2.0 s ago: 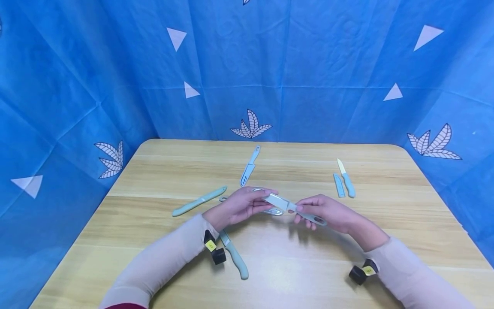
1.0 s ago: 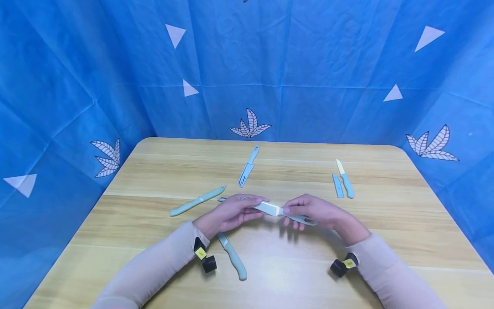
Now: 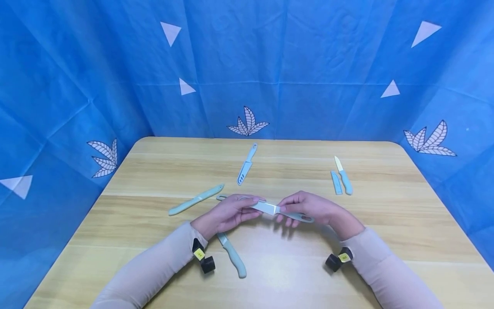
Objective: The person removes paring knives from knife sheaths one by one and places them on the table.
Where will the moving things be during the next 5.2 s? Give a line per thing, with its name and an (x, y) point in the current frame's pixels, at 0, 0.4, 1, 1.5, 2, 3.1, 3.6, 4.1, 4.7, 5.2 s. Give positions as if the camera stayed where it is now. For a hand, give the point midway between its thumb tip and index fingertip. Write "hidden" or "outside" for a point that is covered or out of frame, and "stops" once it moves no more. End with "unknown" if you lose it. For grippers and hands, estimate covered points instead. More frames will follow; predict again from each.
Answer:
paring knife with pale blue slotted handle: (283, 211) (283, 211) (282, 210) (282, 209) (284, 209) (287, 208) (289, 209) (292, 209) stops
pale blue slotted knife sheath: (259, 205) (260, 204) (260, 202) (259, 202) (258, 202) (257, 201) (256, 200) (255, 199) (254, 198) (252, 195)
left hand: (257, 201) (257, 198) (256, 196) (256, 197) (256, 196) (255, 195) (254, 194) (252, 193) (251, 192) (249, 189)
right hand: (275, 213) (275, 213) (274, 211) (276, 211) (278, 212) (284, 212) (286, 213) (288, 212) (290, 212) (292, 211)

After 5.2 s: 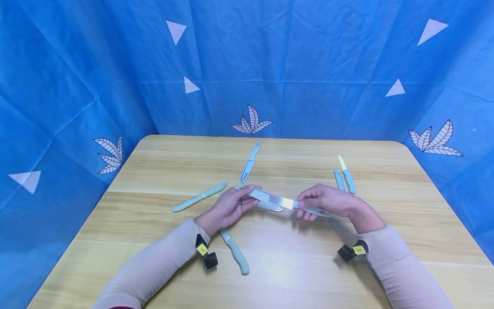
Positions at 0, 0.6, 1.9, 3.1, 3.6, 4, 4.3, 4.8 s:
paring knife with pale blue slotted handle: (298, 205) (301, 203) (311, 200) (317, 191) (318, 188) (320, 184) (321, 181) (323, 178)
pale blue slotted knife sheath: (255, 193) (252, 190) (249, 184) (257, 183) (260, 182) (266, 179) (269, 177) (274, 173)
left hand: (252, 187) (250, 185) (247, 178) (255, 179) (257, 178) (263, 175) (267, 174) (274, 171)
right hand: (295, 209) (299, 207) (308, 204) (314, 195) (316, 190) (317, 186) (319, 184) (320, 180)

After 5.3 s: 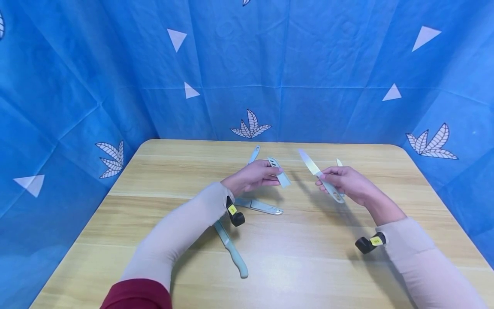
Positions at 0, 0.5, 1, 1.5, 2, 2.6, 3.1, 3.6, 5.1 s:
pale blue slotted knife sheath: (279, 173) (286, 171) (292, 170) (296, 168) (300, 169) (306, 172) (308, 173) (309, 175) (319, 182)
left hand: (278, 171) (286, 169) (291, 169) (295, 169) (300, 171) (305, 173) (308, 174) (309, 175) (317, 182)

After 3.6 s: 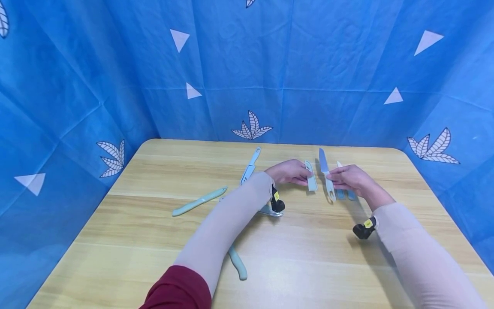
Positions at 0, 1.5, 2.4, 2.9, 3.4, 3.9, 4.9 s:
pale blue slotted knife sheath: (310, 177) (321, 184) (323, 187) (321, 188) stops
left hand: (310, 177) (318, 184) (316, 187) (314, 188) (314, 183) (316, 179) (309, 180)

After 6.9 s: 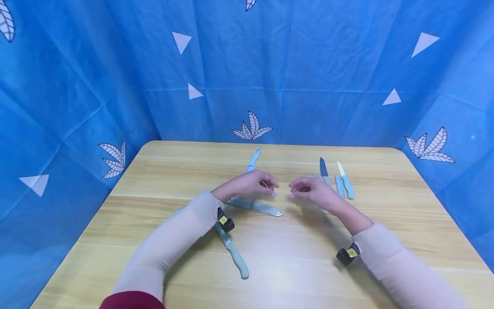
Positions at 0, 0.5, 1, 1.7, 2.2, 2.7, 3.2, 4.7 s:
paring knife with pale blue slotted handle: (248, 204) (248, 204) (248, 204) (251, 209) (251, 208) (252, 212) (257, 212) (279, 204)
pale blue slotted knife sheath: (267, 209) (267, 209) (267, 209) (267, 212) (268, 212) (269, 210) (273, 201) (271, 179)
left hand: (274, 191) (270, 199) (265, 207) (263, 210) (264, 212) (265, 211) (268, 204) (266, 181)
right hand: (288, 192) (280, 201) (275, 207) (272, 214) (274, 216) (277, 209) (279, 193) (269, 208)

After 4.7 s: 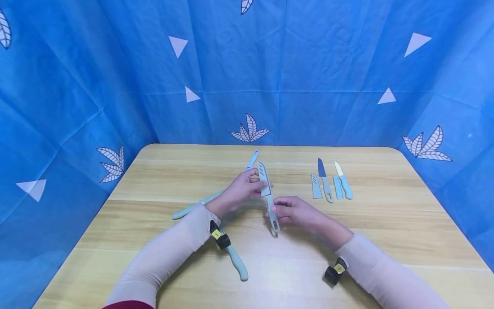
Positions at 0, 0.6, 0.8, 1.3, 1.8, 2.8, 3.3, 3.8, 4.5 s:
paring knife with pale blue slotted handle: (269, 202) (273, 203) (273, 204) (273, 204) (276, 207) stops
pale blue slotted knife sheath: (264, 179) (259, 184) (258, 187) (256, 192) (256, 198) (255, 200) stops
left hand: (263, 182) (259, 185) (258, 186) (253, 188) (251, 191) stops

